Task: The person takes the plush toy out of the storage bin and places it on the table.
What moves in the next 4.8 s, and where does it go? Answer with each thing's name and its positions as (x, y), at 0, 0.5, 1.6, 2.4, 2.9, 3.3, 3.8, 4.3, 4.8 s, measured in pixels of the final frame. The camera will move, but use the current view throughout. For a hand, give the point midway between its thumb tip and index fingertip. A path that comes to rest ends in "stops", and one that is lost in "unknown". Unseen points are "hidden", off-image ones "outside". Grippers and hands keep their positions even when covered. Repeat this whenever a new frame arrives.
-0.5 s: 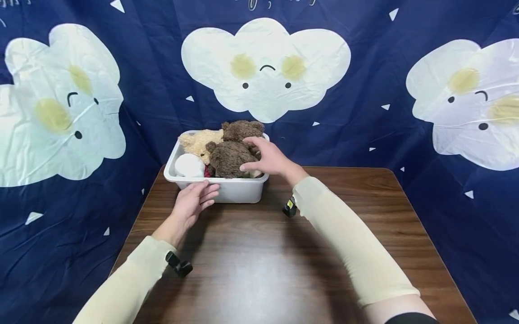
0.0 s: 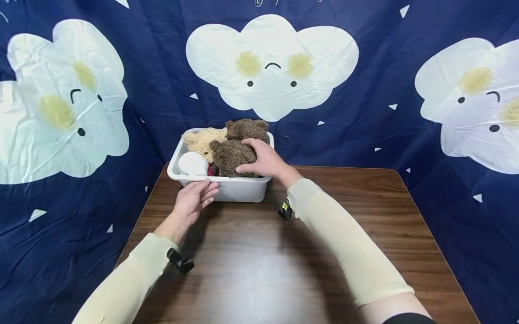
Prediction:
dark brown teddy bear in a beige shirt: (237, 161) (236, 162) (239, 146) (310, 109) (314, 145) (310, 156) stops
right hand: (231, 154) (234, 152) (244, 123) (327, 82) (326, 119) (320, 132) (318, 138) (310, 138) (316, 139)

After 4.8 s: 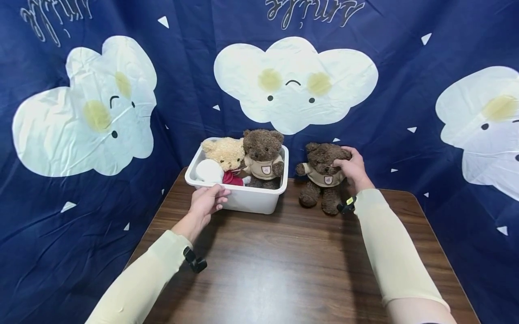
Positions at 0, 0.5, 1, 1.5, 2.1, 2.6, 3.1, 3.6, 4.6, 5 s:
dark brown teddy bear in a beige shirt: (264, 159) (264, 159) (264, 159) (264, 159) (264, 159) (263, 160) (261, 162) (260, 161) (268, 147) (289, 124)
right hand: (332, 155) (332, 155) (333, 151) (323, 137) (275, 136) (261, 143) (258, 148) (258, 147) (273, 125) (302, 101)

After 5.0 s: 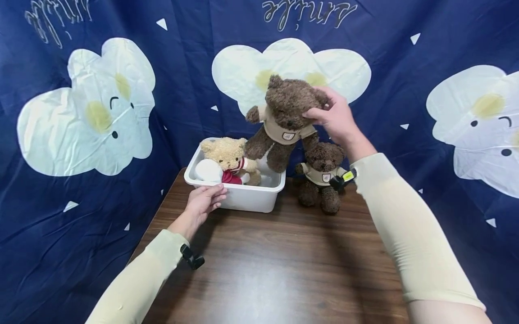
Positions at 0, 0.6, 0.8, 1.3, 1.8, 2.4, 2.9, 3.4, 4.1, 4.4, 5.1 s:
dark brown teddy bear in a beige shirt: (286, 122) (343, 130) (358, 140) (379, 161) (377, 177) (375, 178) (375, 181) (372, 183) (375, 176) (375, 173) (373, 178)
right hand: (299, 100) (360, 105) (372, 115) (392, 138) (387, 156) (383, 158) (380, 156) (379, 162) (392, 157) (391, 157) (387, 158)

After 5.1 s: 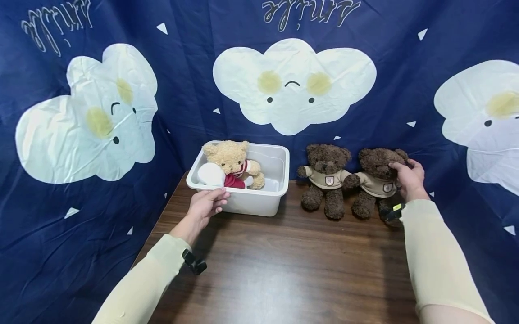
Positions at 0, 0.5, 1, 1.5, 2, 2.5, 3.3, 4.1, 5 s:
cream teddy bear in a striped sweater: (235, 165) (235, 165) (235, 165) (235, 165) (235, 165) (233, 165) (232, 165) (232, 169) (236, 154)
right hand: (395, 160) (395, 142) (341, 133) (275, 138) (237, 143) (229, 151) (227, 158) (228, 164) (235, 136)

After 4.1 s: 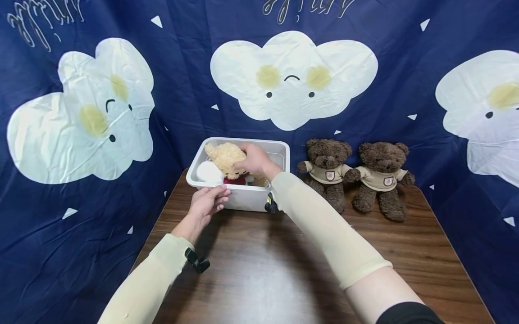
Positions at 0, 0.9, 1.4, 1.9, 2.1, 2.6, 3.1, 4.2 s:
cream teddy bear in a striped sweater: (232, 166) (235, 151) (250, 126) (305, 116) (332, 127) (344, 179) (335, 201) (330, 204)
right hand: (227, 160) (235, 132) (254, 99) (321, 79) (351, 90) (358, 147) (343, 175) (336, 180)

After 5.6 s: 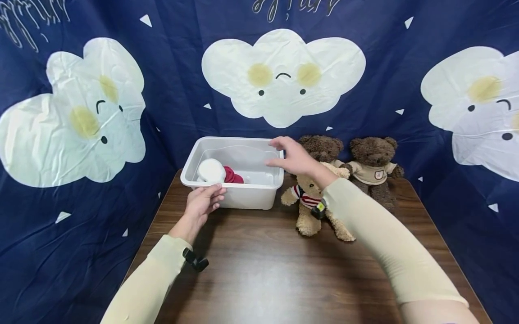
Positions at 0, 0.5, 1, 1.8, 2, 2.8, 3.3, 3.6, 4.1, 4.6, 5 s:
white plush dog in a red jacket: (217, 174) (217, 174) (214, 172) (220, 172) (222, 171) (237, 159) (264, 148) (288, 141) (343, 139) (391, 168) (390, 196)
right hand: (260, 153) (209, 165) (207, 168) (216, 164) (218, 161) (233, 141) (264, 125) (290, 117) (355, 116) (404, 150) (402, 180)

